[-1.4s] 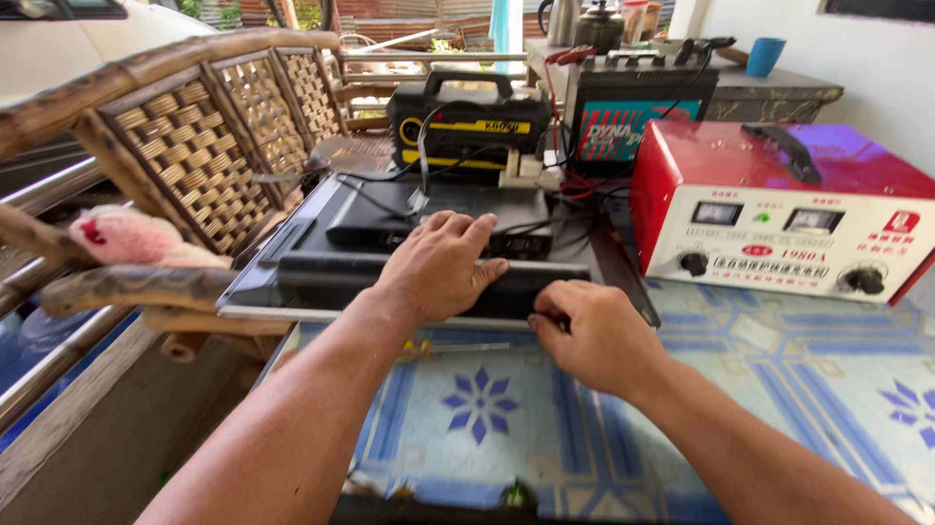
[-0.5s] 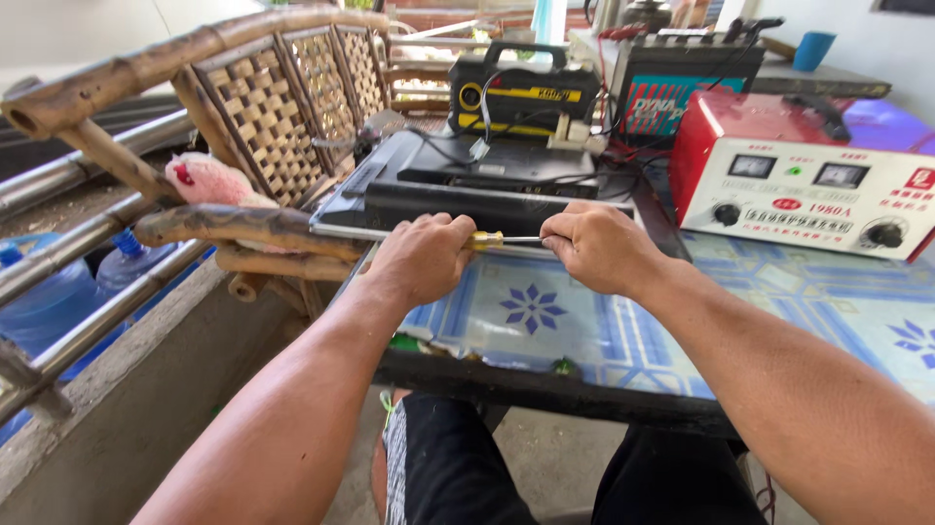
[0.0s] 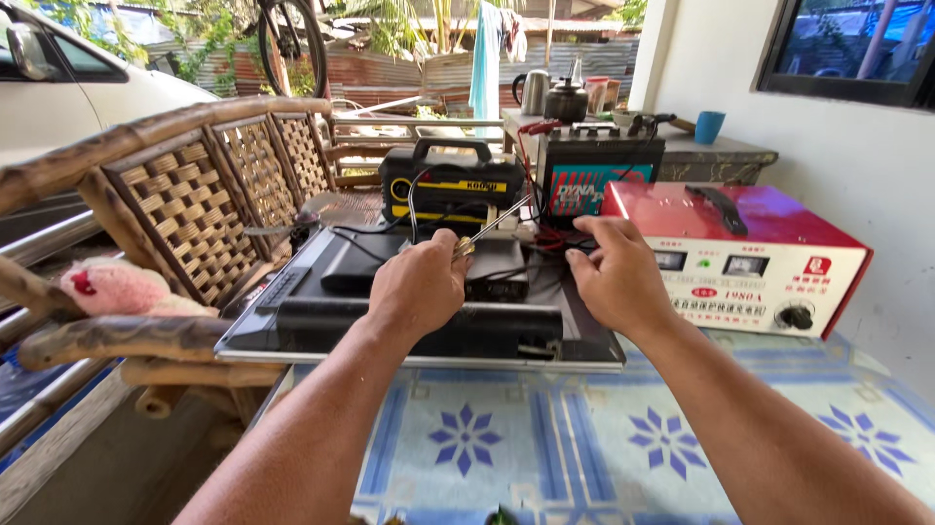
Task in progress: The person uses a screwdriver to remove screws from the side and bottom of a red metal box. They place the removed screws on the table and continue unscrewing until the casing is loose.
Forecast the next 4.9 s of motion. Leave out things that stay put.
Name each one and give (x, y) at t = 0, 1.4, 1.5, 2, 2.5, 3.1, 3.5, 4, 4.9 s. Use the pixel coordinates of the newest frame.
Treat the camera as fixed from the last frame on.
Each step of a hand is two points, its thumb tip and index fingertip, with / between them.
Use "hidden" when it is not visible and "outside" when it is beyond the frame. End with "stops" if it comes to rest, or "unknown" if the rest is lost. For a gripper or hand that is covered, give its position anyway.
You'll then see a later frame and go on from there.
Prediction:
yellow-handled screwdriver: (470, 244) (611, 184) (609, 175) (613, 141) (638, 142) (482, 167) (440, 194) (449, 192) (599, 151)
red metal battery charger box: (730, 258) (721, 242) (714, 234) (726, 178) (716, 189) (731, 183) (731, 183) (731, 183) (723, 177)
black flat-screen monitor: (424, 299) (424, 299) (424, 299) (424, 299) (424, 299) (424, 239) (404, 243) (409, 235) (396, 239)
left hand: (468, 259)/(449, 259) (606, 219)/(600, 240) (606, 205)/(617, 226) (611, 167)/(616, 186) (623, 187)/(601, 192) (479, 215)/(457, 221) (443, 230)/(421, 232) (443, 222)/(423, 223) (593, 175)/(578, 183)
right hand: (571, 253)/(578, 222) (730, 178)/(770, 187) (758, 189)/(801, 200) (780, 153)/(909, 157) (798, 141)/(890, 132) (555, 239)/(593, 223) (534, 248)/(568, 223) (540, 245)/(573, 213) (672, 199)/(708, 157)

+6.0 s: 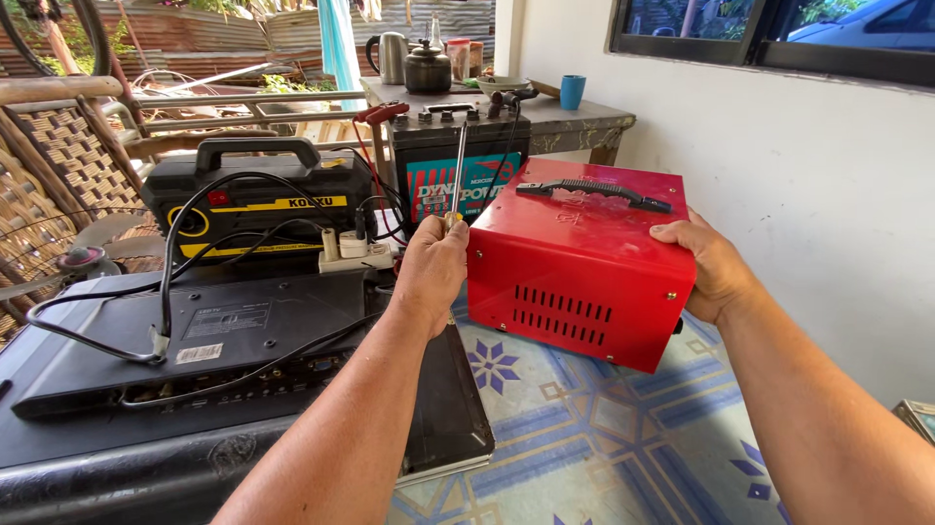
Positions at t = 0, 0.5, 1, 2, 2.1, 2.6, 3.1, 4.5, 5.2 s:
yellow-handled screwdriver: (453, 217) (515, 286) (631, 363) (613, 375) (605, 373) (606, 379) (608, 377) (618, 380) (604, 375)
red metal battery charger box: (580, 260) (589, 268) (584, 274) (589, 290) stops
left hand: (461, 221)/(464, 240) (520, 300)/(505, 292) (632, 374)/(617, 363) (618, 388)/(610, 364) (610, 390)/(604, 370) (607, 387)/(598, 379) (612, 398)/(609, 390) (607, 375)/(623, 390) (592, 363)/(593, 377)
right hand: (658, 229)/(638, 199) (694, 241)/(660, 234) (693, 267)/(664, 253) (680, 271)/(670, 294) (667, 279)/(667, 296) (662, 295)/(666, 307) (658, 302)/(661, 307) (649, 301)/(655, 309) (635, 307)/(646, 308)

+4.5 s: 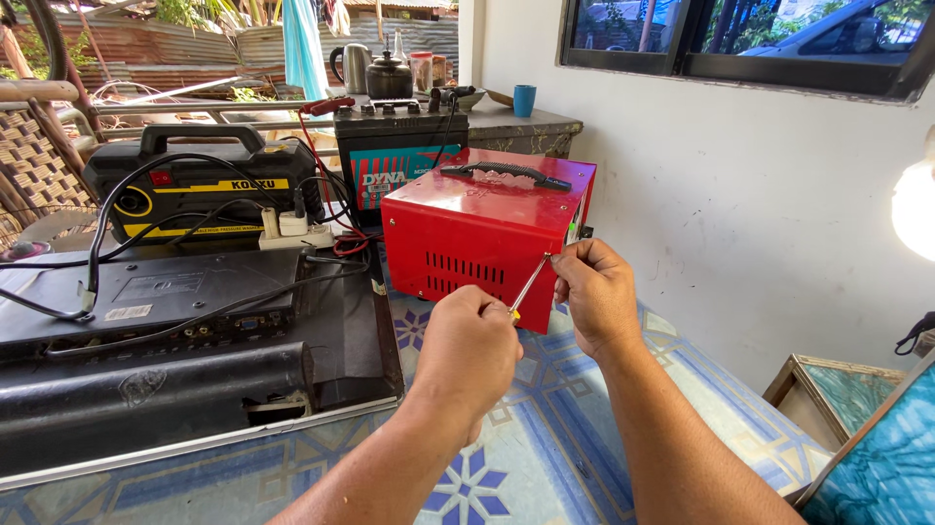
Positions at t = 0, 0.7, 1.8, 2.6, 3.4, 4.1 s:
left hand: (502, 306)/(518, 320) (488, 295)/(492, 309) (507, 312)/(490, 320) (508, 311)/(490, 334) (512, 320)/(487, 306) (515, 319)/(493, 331)

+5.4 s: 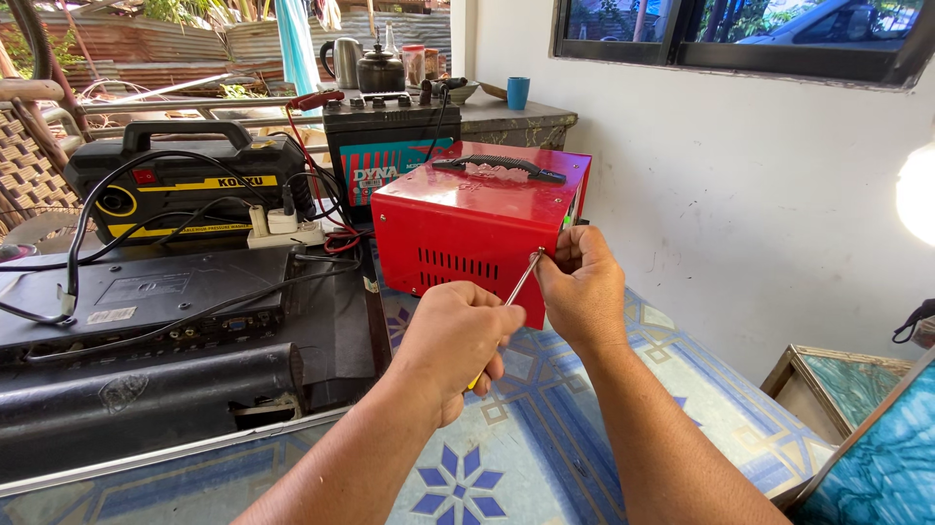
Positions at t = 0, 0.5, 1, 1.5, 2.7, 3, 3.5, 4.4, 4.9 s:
left hand: (516, 315)/(510, 327) (513, 308)/(513, 324) (507, 319)/(496, 322) (500, 294)/(506, 310) (495, 300)/(495, 326) (508, 300)/(509, 321) (508, 307)/(493, 324) (502, 306)/(495, 327) (517, 322)/(496, 318)

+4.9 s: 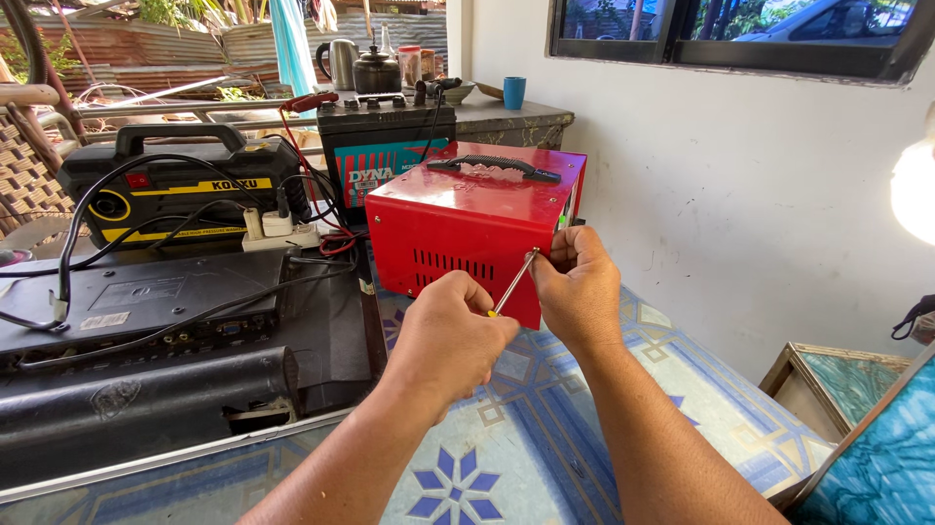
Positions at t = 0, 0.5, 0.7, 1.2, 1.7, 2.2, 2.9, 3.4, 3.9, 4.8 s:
left hand: (511, 325)/(490, 322) (503, 318)/(488, 325) (503, 314)/(484, 333) (504, 315)/(492, 327) (499, 299)/(484, 323) (511, 316)/(485, 319) (502, 312)/(483, 330) (512, 313)/(490, 323) (491, 299)/(497, 316) (507, 315)/(484, 315)

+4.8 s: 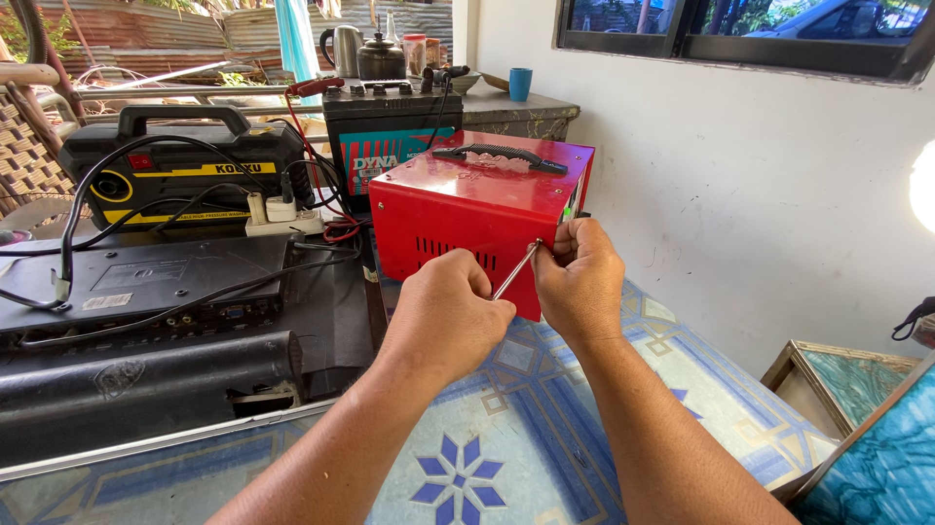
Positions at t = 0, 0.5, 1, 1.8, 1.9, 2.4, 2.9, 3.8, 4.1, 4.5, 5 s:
left hand: (510, 304)/(486, 304) (505, 306)/(483, 311) (508, 290)/(509, 316) (496, 313)/(477, 306) (494, 330)/(477, 316) (502, 299)/(482, 312) (492, 287)/(491, 310) (496, 300)/(472, 316) (500, 303)/(480, 313) (495, 307)/(474, 293) (499, 298)/(468, 308)
right hand: (537, 243)/(551, 240) (535, 244)/(551, 242) (536, 240)/(550, 239) (533, 245)/(536, 241) (538, 247)/(544, 235) (538, 246)/(550, 233) (533, 244)/(547, 240) (530, 243)/(535, 240) (531, 243)/(534, 239) (530, 243)/(532, 240) (531, 244)/(542, 247)

